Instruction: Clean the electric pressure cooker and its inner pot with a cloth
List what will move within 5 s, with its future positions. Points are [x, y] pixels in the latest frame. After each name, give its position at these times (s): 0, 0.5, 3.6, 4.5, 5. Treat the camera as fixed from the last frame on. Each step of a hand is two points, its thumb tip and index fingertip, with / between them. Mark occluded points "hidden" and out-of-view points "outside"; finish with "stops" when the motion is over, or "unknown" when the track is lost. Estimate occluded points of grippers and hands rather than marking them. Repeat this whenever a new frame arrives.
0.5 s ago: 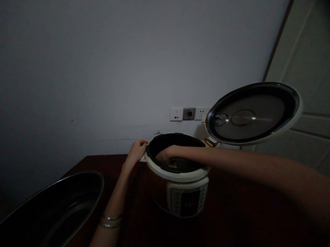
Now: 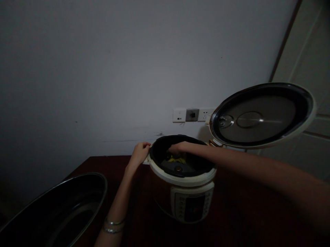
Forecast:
yellow cleaning cloth: hidden hidden hidden [199, 166] [176, 141]

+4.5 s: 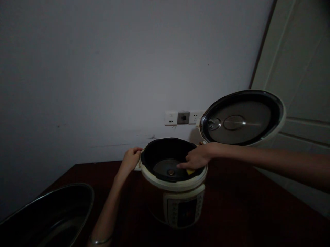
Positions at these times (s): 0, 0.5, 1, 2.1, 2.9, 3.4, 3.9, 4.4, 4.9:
yellow cleaning cloth: [191, 170] [168, 144] [171, 174] [165, 147] [154, 167] [164, 169] [177, 172] [182, 173] [192, 166]
left hand: [141, 151]/[146, 151] [141, 151]/[146, 151] [142, 151]/[146, 151] [140, 152]/[146, 151] [140, 152]/[146, 151] [140, 151]/[146, 151] [138, 147]/[140, 143] [192, 167]/[186, 175] unknown
right hand: [175, 167]/[191, 171] [175, 150]/[173, 151] [157, 163]/[173, 172] [171, 155]/[170, 156] [146, 156]/[159, 170] unknown

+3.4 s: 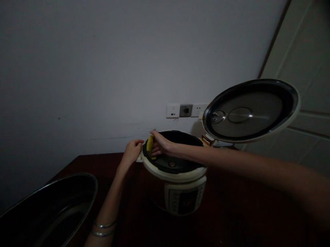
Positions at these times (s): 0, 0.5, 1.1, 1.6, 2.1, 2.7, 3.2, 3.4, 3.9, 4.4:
yellow cleaning cloth: [166, 161] [180, 164] [185, 165] [194, 158] [202, 152] [160, 157] [162, 149] [169, 151] [197, 159] [212, 143]
left hand: [142, 144]/[147, 143] [139, 139]/[142, 135] [195, 159]/[188, 167] unknown

